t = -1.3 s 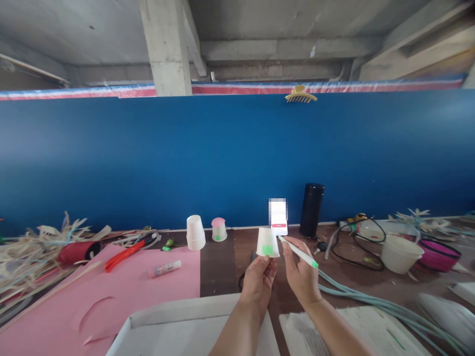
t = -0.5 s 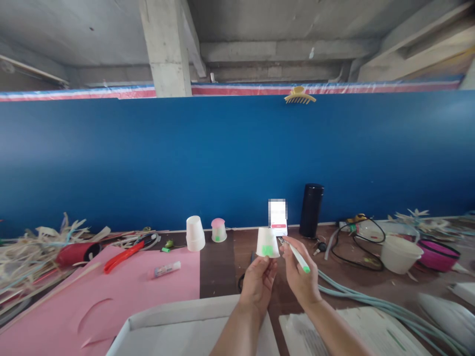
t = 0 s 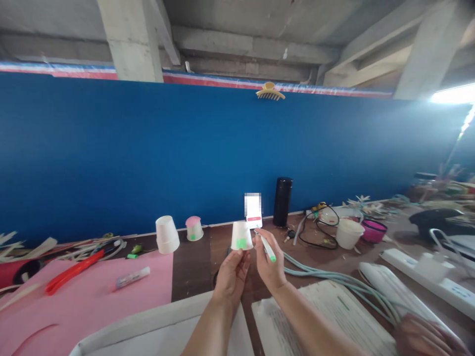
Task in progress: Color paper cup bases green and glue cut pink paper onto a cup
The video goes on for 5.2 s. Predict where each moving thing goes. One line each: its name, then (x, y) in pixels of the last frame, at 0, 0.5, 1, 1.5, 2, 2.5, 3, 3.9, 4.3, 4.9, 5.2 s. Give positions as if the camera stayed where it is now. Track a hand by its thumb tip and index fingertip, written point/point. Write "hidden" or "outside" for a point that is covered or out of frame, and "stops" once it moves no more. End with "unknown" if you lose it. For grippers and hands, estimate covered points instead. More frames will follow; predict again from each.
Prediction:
white paper cup with green patch: (241, 235) (240, 235) (233, 225) (232, 229) (232, 237) (235, 239) (237, 237) (244, 240) (243, 241) (238, 241) (236, 241)
white marker with green end: (267, 247) (269, 243) (275, 231) (274, 226) (275, 218) (274, 235) (272, 253) (273, 254) (271, 255) (271, 251) (278, 251)
left hand: (243, 252)/(242, 248) (240, 252)/(240, 248) (236, 239)/(235, 236) (233, 245)/(232, 242) (235, 253)/(235, 250) (236, 253)/(237, 251) (239, 255)/(240, 252) (244, 257)/(245, 253) (231, 253)/(237, 253) (231, 255)/(231, 254) (231, 254)/(231, 255)
right hand: (260, 241)/(257, 230) (263, 236)/(261, 227) (270, 224)/(267, 218) (269, 219)/(264, 212) (267, 211)/(264, 209) unknown

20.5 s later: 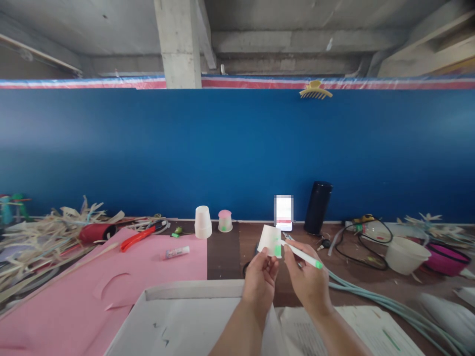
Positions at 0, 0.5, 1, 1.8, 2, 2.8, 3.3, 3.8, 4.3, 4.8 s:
white marker with green end: (302, 254) (313, 257) (306, 253) (303, 258) stops
left hand: (266, 250)/(267, 253) (262, 249)/(262, 250) (257, 248)/(257, 248) (261, 249)/(262, 249) (263, 250)/(265, 249) (272, 255)/(271, 255) stops
right hand: (288, 249)/(287, 242) (298, 251)/(298, 239) (293, 244)/(291, 241) (284, 251)/(286, 246) stops

